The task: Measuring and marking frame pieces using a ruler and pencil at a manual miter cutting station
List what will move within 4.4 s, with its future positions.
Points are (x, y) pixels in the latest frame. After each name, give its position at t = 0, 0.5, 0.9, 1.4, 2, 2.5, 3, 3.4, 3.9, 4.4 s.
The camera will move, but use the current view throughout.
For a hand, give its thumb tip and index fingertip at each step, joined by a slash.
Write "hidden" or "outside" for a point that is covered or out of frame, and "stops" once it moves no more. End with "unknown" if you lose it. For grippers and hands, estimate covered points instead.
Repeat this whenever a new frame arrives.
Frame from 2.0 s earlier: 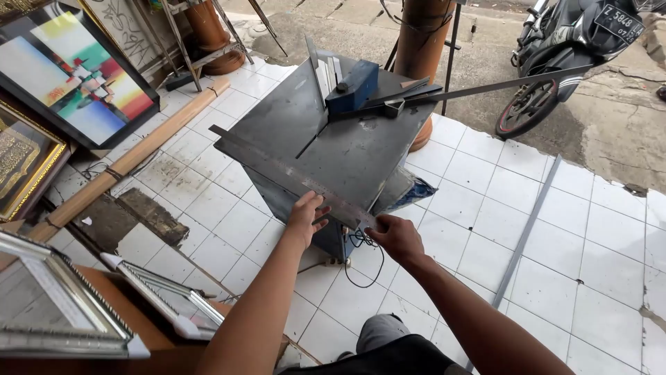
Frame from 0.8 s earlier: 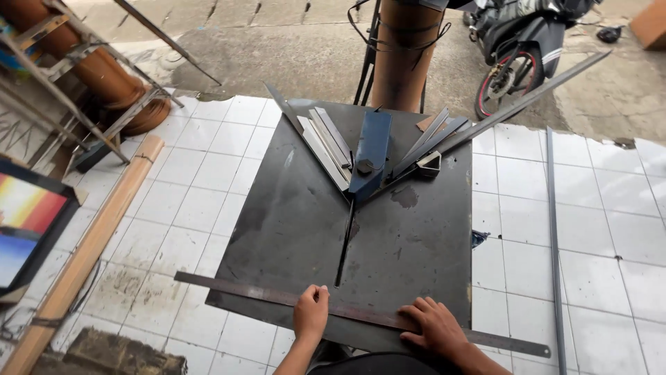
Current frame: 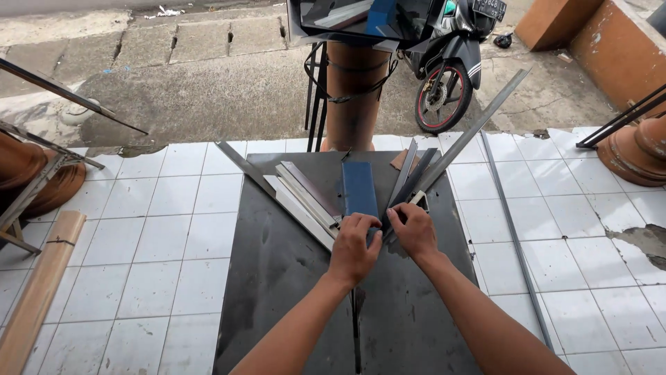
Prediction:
short black moulding offcut: (415, 179) (415, 179) (415, 179) (415, 179) (415, 179) (415, 179) (412, 212) (408, 210) (427, 256) (373, 349)
black T-shaped locking pin: (347, 155) (347, 155) (342, 152) (373, 143) (379, 191) (379, 219) stops
dark sliding miter saw tabletop: (354, 260) (354, 260) (354, 260) (354, 260) (354, 260) (351, 278) (355, 302) stops
left hand: (379, 232)/(379, 228) (378, 187)/(356, 161) (379, 186)/(356, 159) (376, 188)/(354, 159) (376, 196)/(355, 165) (376, 205)/(358, 176) (434, 284)/(423, 267) outside/(398, 365) (411, 309)/(387, 287) (326, 374)/(338, 364)
right hand: (390, 208)/(391, 213) (372, 147)/(371, 148) (347, 150)/(339, 148) (374, 132)/(373, 132) (388, 179)/(387, 176) (421, 246)/(416, 249) (404, 255)/(400, 254) (386, 239)/(384, 238) (389, 316)/(387, 315) (416, 365)/(414, 338)

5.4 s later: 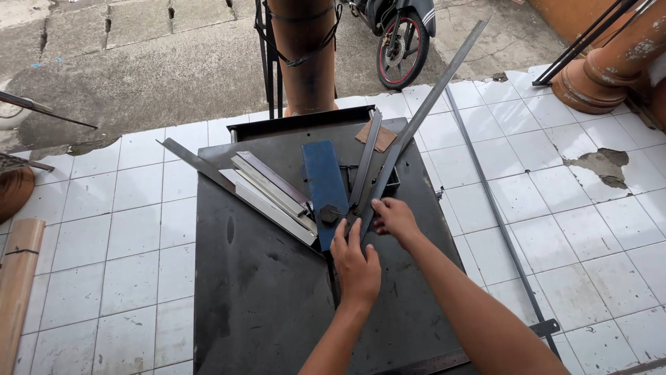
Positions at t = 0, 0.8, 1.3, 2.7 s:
short black moulding offcut: (377, 193) (368, 166) hidden hidden
left hand: (368, 245)/(359, 221) (428, 281)/(429, 299) (622, 278)/(609, 292) (559, 246)/(550, 251)
right hand: (373, 200)/(377, 215) (457, 186)/(449, 215) (661, 268)/(646, 287) (603, 279)/(596, 282)

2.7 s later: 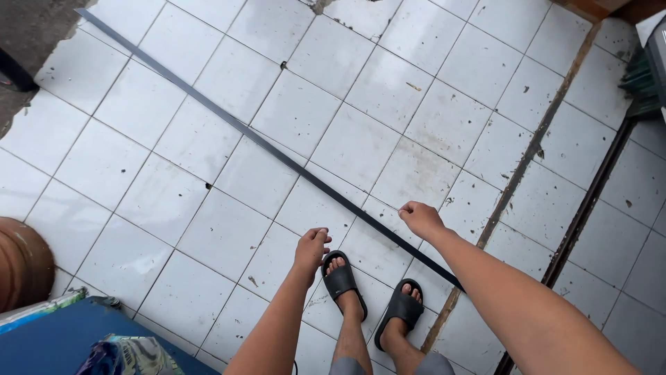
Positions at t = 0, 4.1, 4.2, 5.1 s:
long black frame moulding strip: (281, 156) outside outside outside

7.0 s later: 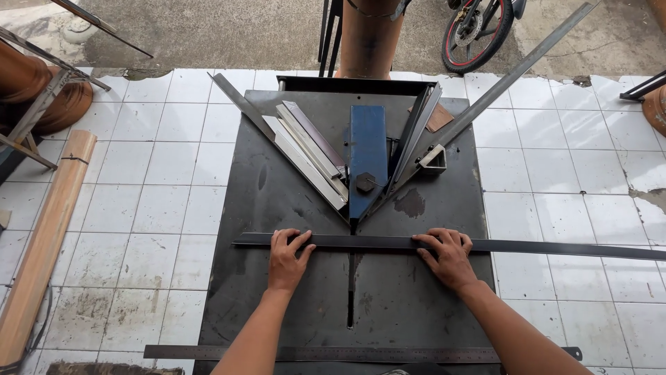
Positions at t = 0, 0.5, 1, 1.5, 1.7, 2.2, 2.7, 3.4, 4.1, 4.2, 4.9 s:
long black frame moulding strip: (481, 245) (481, 244) (472, 239) (465, 238) (465, 239) (464, 240) (464, 237) (469, 221) (517, 239) (509, 239) (504, 244)
short black moulding with mitred tip: hidden hidden hidden hidden hidden hidden hidden hidden (329, 274) (340, 272) (345, 265)
dark sliding miter saw tabletop: (353, 224) (353, 224) (353, 224) (353, 224) (353, 224) (353, 224) (354, 223) (354, 205) (353, 225) stops
left hand: (313, 245)/(310, 233) (324, 241)/(309, 229) (326, 244)/(319, 232) (317, 240)/(318, 226) (326, 242)/(323, 228) (323, 239)/(323, 233) (322, 238)/(322, 232) (323, 221)/(324, 215) (361, 280)/(368, 276) (377, 280)/(378, 270) (343, 271)/(345, 253)
right hand: (418, 248)/(415, 236) (414, 247)/(417, 238) (408, 245)/(411, 239) (412, 246)/(397, 234) (411, 246)/(396, 235) (408, 245)/(398, 238) (412, 245)/(406, 239) (413, 227)/(404, 221) (406, 244)/(395, 238) (390, 245)/(382, 243) (451, 247)/(448, 236)

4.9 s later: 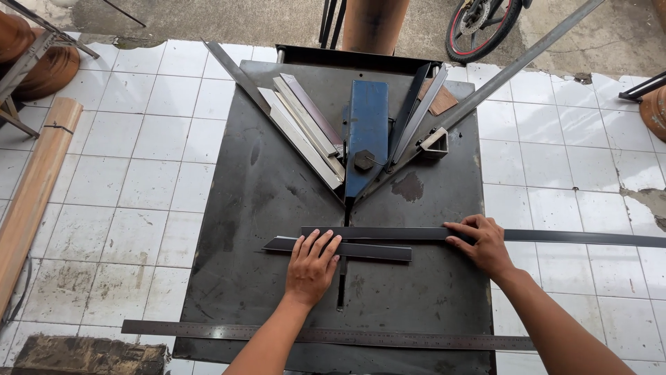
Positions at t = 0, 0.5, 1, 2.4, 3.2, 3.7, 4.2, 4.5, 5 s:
long black frame moulding strip: (505, 235) (490, 235) (469, 230) (460, 229) (456, 220) (467, 218) (531, 240) (544, 239) (561, 265)
short black moulding with mitred tip: (339, 249) (334, 240) (295, 226) (271, 222) (269, 215) (270, 207) (267, 251) (296, 263) (300, 259)
short black square-ended moulding: hidden hidden hidden hidden hidden hidden (274, 237) (308, 252) (317, 249)
dark sliding miter saw tabletop: (349, 208) (349, 208) (349, 208) (349, 208) (350, 199) (351, 193) (349, 209) stops
left hand: (337, 255)/(340, 237) (334, 246)/(333, 225) (293, 231)/(296, 211) (324, 231)/(323, 216) (322, 222)/(317, 207) (323, 217)/(319, 202) (324, 254)/(318, 237) (356, 277)/(350, 260) (409, 231)/(397, 228)
right hand: (449, 237)/(447, 225) (415, 236)/(414, 219) (393, 228)/(392, 215) (391, 230)/(381, 219) (384, 219)/(377, 212) (384, 213)/(378, 207) (384, 234)/(378, 229) (394, 238)/(386, 231) (412, 244)/(405, 239)

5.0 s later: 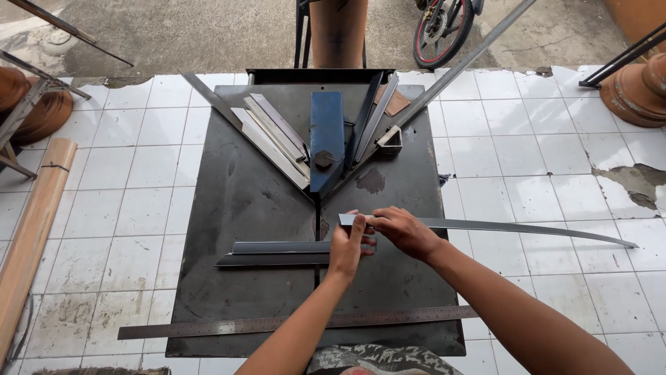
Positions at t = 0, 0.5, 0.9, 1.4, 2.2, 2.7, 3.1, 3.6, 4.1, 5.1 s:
long black frame moulding strip: (494, 226) (560, 229) (595, 190) (631, 166) (598, 257) (564, 273) (532, 283) (574, 262) (576, 224) (576, 224)
left hand: (361, 210)/(358, 214) (468, 209)/(476, 208) (583, 180)/(589, 187) outside (645, 353)/(623, 343) (552, 348)/(540, 342) (538, 352)/(529, 348) (582, 343)/(574, 344) outside (315, 269)/(305, 268)
right hand: (373, 226)/(366, 222) (528, 230)/(516, 238) (602, 180)/(595, 184) outside/(665, 171) (630, 354)/(634, 353) outside outside (609, 359)/(603, 358) outside (355, 272)/(346, 258)

